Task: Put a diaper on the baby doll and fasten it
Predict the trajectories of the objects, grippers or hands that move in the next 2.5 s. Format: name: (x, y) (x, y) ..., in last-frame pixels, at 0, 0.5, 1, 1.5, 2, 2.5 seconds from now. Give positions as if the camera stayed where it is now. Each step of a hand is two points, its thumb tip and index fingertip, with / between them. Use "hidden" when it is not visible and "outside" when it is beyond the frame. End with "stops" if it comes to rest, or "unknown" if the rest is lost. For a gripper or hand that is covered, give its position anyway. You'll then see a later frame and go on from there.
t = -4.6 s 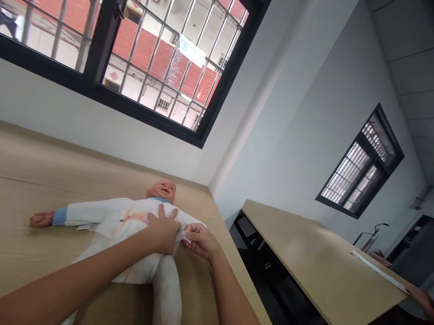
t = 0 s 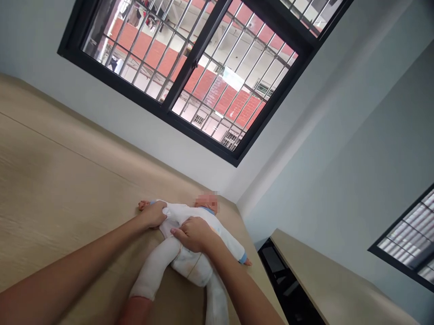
right hand: (172, 231)/(179, 241) (174, 241)/(175, 236) (177, 255)/(177, 237) (201, 228)/(203, 226) (207, 228)/(207, 233) (222, 228)/(222, 234)

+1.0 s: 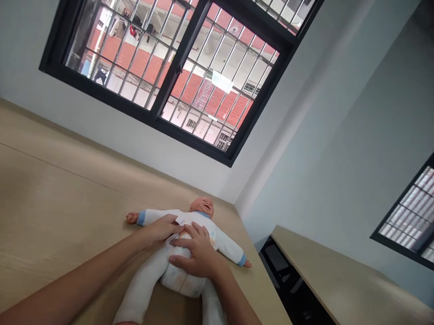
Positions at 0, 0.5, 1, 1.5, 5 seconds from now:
right hand: (167, 263)/(167, 244) (193, 232)/(195, 230) (200, 231)/(199, 237) (215, 230)/(215, 237) unknown

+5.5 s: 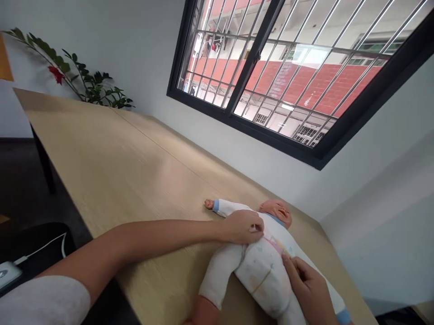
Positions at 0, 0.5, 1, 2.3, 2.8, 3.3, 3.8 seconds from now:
white printed diaper: (265, 271) (260, 270) (259, 270) (259, 269) (257, 268) (257, 267) (255, 263)
left hand: (260, 234)/(258, 236) (265, 241)/(267, 247) (265, 246)/(265, 239) (265, 242)/(268, 249) (267, 237)/(264, 237) (262, 234)/(264, 241) (240, 219)/(237, 222)
right hand: (283, 258)/(296, 282) (278, 253)/(278, 269) (290, 255)/(291, 265) (282, 257)/(293, 278) (288, 259)/(293, 272) (306, 280)/(305, 286) (295, 259)/(292, 262)

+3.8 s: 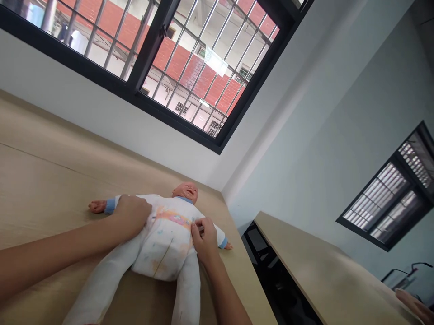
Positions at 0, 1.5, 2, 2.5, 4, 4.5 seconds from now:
baby doll in white outfit: (172, 214) (173, 225) (169, 228) (169, 228) (167, 226) (176, 229)
white printed diaper: (163, 245) hidden hidden outside hidden outside
left hand: (148, 211)/(144, 216) (164, 242)/(165, 222) (168, 247)/(157, 221) (166, 251)/(152, 219) (166, 246)/(161, 224) (128, 283)/(154, 283)

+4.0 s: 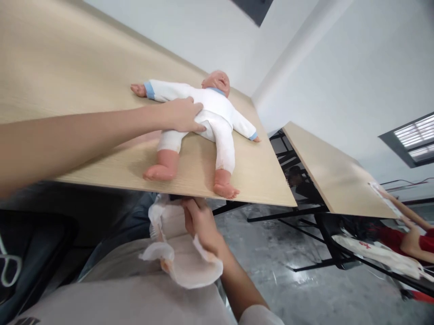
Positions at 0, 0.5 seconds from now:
white printed diaper: (179, 244) (250, 225)
left hand: (208, 126)/(198, 112) (187, 142)/(204, 146)
right hand: (189, 210)/(180, 210) (298, 210)/(297, 205)

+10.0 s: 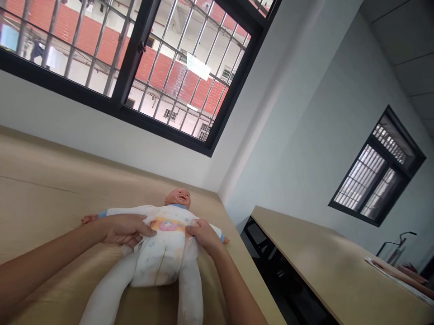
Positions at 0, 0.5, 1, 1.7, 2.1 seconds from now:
left hand: (157, 235)/(154, 233) (150, 230)/(147, 229) (181, 221)/(177, 225) (186, 233)/(184, 236) (184, 236)/(177, 237)

